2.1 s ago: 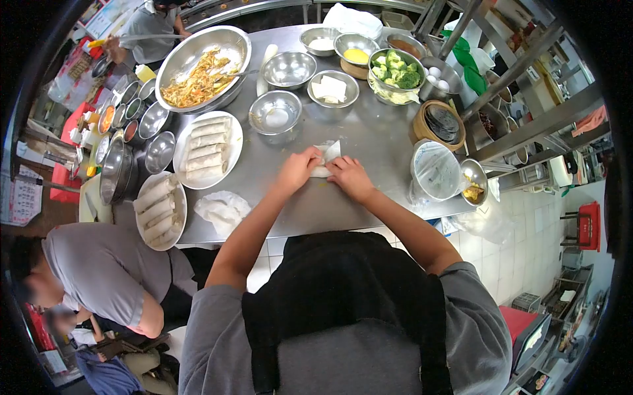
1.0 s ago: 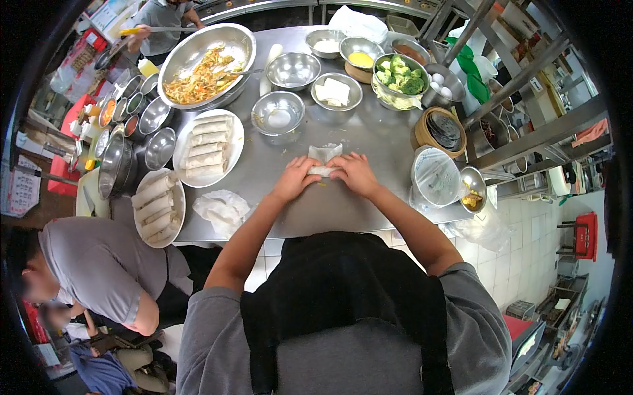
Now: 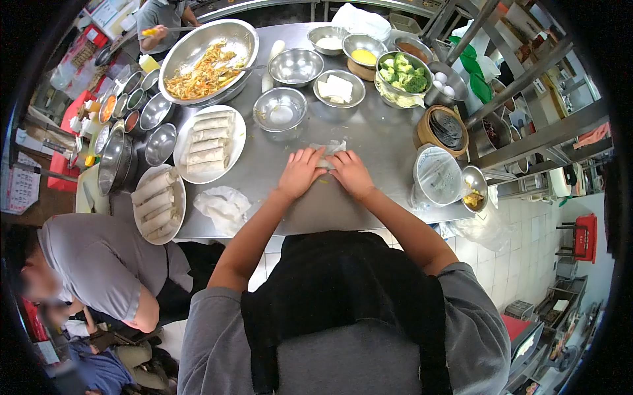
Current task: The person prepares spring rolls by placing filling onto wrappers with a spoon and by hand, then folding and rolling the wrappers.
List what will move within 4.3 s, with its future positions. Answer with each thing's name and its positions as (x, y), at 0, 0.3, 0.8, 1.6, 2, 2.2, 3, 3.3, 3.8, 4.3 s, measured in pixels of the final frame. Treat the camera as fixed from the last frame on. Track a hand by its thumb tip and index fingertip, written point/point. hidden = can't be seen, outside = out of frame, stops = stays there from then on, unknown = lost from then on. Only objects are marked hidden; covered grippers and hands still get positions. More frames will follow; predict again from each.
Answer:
right hand: (333, 174)/(327, 157) (335, 160)/(335, 152) (331, 141)/(331, 136) (326, 142)/(326, 139) (299, 117)/(288, 117) (289, 115)/(280, 119) (328, 144)/(315, 147) (294, 114)/(285, 118) (350, 149)/(333, 152) (355, 142)/(332, 140)

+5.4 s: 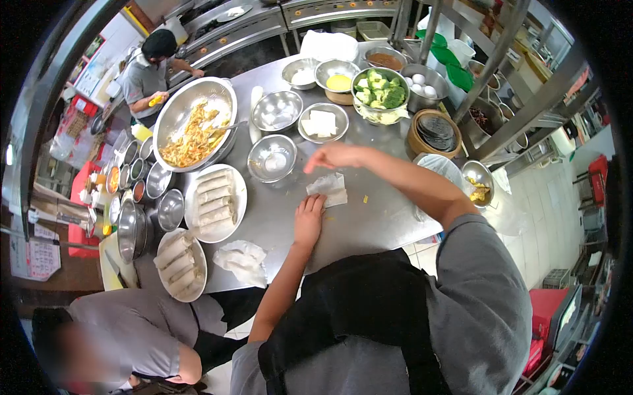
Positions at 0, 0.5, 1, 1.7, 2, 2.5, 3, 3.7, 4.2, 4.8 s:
spring roll: (329, 193) (332, 193) (333, 194) (328, 199) (329, 196) (330, 193) (326, 189) (324, 185) (325, 178) (324, 180)
left hand: (323, 210)/(323, 196) (325, 210)/(325, 196) (325, 210)/(324, 196) (325, 208)/(323, 191) (323, 206)/(322, 191) (326, 201)/(327, 188) (324, 194)/(322, 179) (317, 194)/(317, 176) (318, 189)/(319, 172) (318, 188)/(316, 174)
right hand: (320, 163)/(306, 170) (351, 187)/(335, 192) (324, 179)/(316, 170) (340, 205)/(333, 192) (340, 204)/(334, 191) (338, 199)/(331, 187) (337, 193)/(330, 184) (338, 187)/(331, 179) (338, 184)/(331, 173) (337, 183)/(331, 173)

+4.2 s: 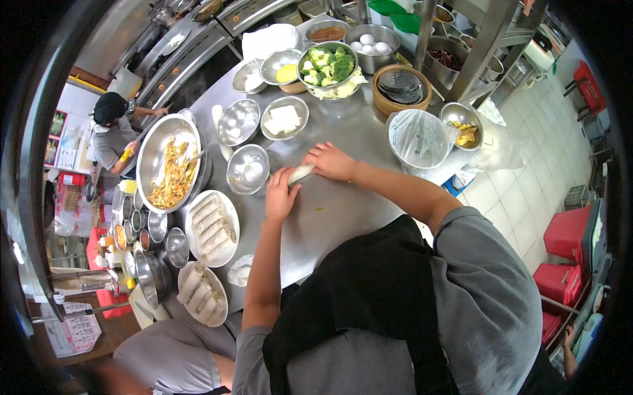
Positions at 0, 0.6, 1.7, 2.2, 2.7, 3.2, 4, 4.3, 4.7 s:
spring roll: (300, 173) (300, 174) (298, 172) (299, 182) (292, 190) (212, 211) (197, 218) stops
round white spring roll wrapper: (240, 271) (240, 271) (240, 271) (240, 271) (240, 271) (240, 271) (240, 271) (252, 275) (260, 254)
left hand: (299, 185)/(293, 169) (299, 183)/(292, 171) (299, 185)/(291, 169) (302, 190)/(289, 173) (283, 199)/(266, 189) (288, 257)/(272, 251) (252, 281)/(235, 285) (245, 276)/(236, 278) (251, 258)/(249, 245)
right hand: (316, 173)/(306, 165) (316, 172)/(306, 165) (310, 175)/(299, 163) (315, 189)/(296, 177) (303, 193)/(290, 186) (216, 219)/(213, 208) (205, 226)/(193, 210) (264, 223)/(256, 213) (270, 244)/(263, 235)

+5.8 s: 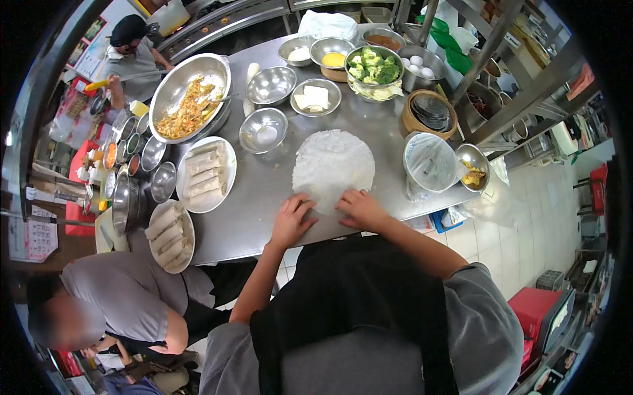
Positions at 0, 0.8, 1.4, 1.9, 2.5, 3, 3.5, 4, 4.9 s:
round white spring roll wrapper: (333, 170) (326, 133) (325, 181) (324, 181) (322, 181) (327, 184) stops
metal spoon: (218, 100) (218, 100) (218, 100) (218, 100) (218, 100) (213, 98) (196, 73) (191, 73) (204, 88)
left hand: (315, 221)/(313, 203) (289, 150)/(290, 143) (304, 209)/(301, 204) (299, 201)/(299, 197) (305, 206)/(308, 192) (261, 217)/(242, 207) (259, 218)/(245, 208) (261, 220)/(249, 208) (260, 221)/(251, 210)
right hand: (343, 218)/(343, 209) (349, 147)/(344, 136) (350, 198)/(346, 188) (351, 191)/(348, 186) (329, 168)/(324, 161) (217, 102)/(216, 100) (203, 74)/(203, 73) (201, 72)/(202, 70) (208, 85)/(205, 87)

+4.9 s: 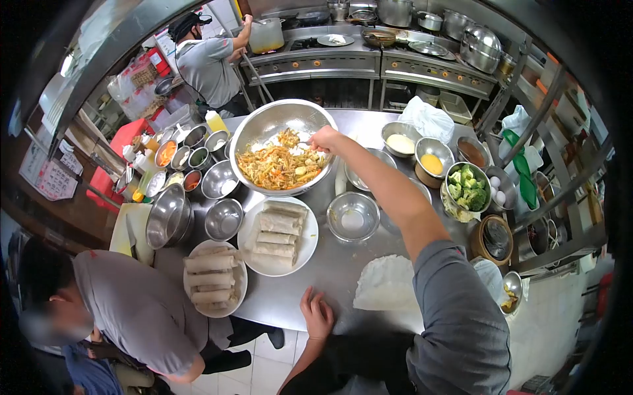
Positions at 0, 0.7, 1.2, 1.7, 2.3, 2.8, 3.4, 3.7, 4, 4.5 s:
metal spoon: (307, 145) (407, 270) (412, 288) (415, 293) (421, 292) (424, 300) (427, 295) (424, 301) (421, 252) (317, 137)
left hand: (324, 305)/(321, 294) (357, 300)/(359, 292) (385, 303)/(388, 292) (392, 306)/(391, 300) (387, 313)/(395, 287) (391, 305)/(398, 284) (395, 303)/(400, 288) (391, 305)/(397, 288) (397, 305)/(404, 285) (392, 311)/(394, 289)
right hand: (312, 143)/(307, 143) (428, 272)/(418, 268) (429, 297)/(424, 289) (430, 302)/(426, 295) (437, 307)/(434, 300) (442, 315)/(440, 309) (444, 313)/(442, 307) (444, 312)/(441, 307) (444, 267)/(440, 259) (326, 142)/(327, 139)

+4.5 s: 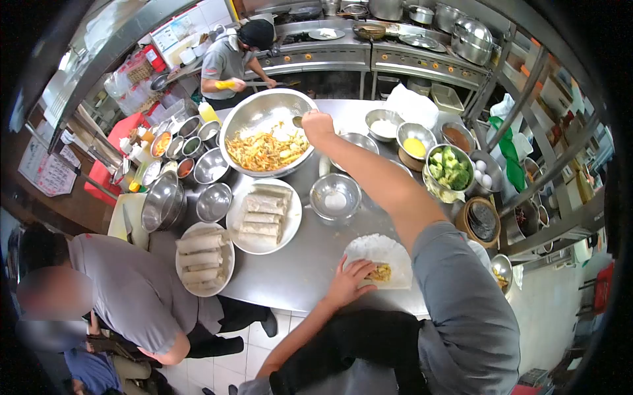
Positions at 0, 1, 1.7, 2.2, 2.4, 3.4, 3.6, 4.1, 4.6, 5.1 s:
metal spoon: (300, 121) (292, 126) (288, 122) (289, 139) (292, 135) (403, 262) (404, 269) (408, 275) (363, 191) (289, 158)
left hand: (374, 288)/(375, 265) (363, 285)/(364, 270) (351, 284)/(351, 272) (353, 282)/(353, 268) (355, 284)/(356, 267) (363, 272)/(363, 254) (372, 263)/(377, 253) (376, 276)/(382, 271) (362, 282)/(365, 268) (348, 292)/(348, 276)
right hand: (307, 126)/(309, 123) (305, 126)/(305, 126) (295, 123)/(296, 123) (297, 137)/(292, 139) (300, 134)/(295, 135) (421, 272)/(416, 266) (421, 284)/(418, 276) (426, 293)/(423, 284) (382, 208)/(378, 196) (306, 172)/(293, 158)

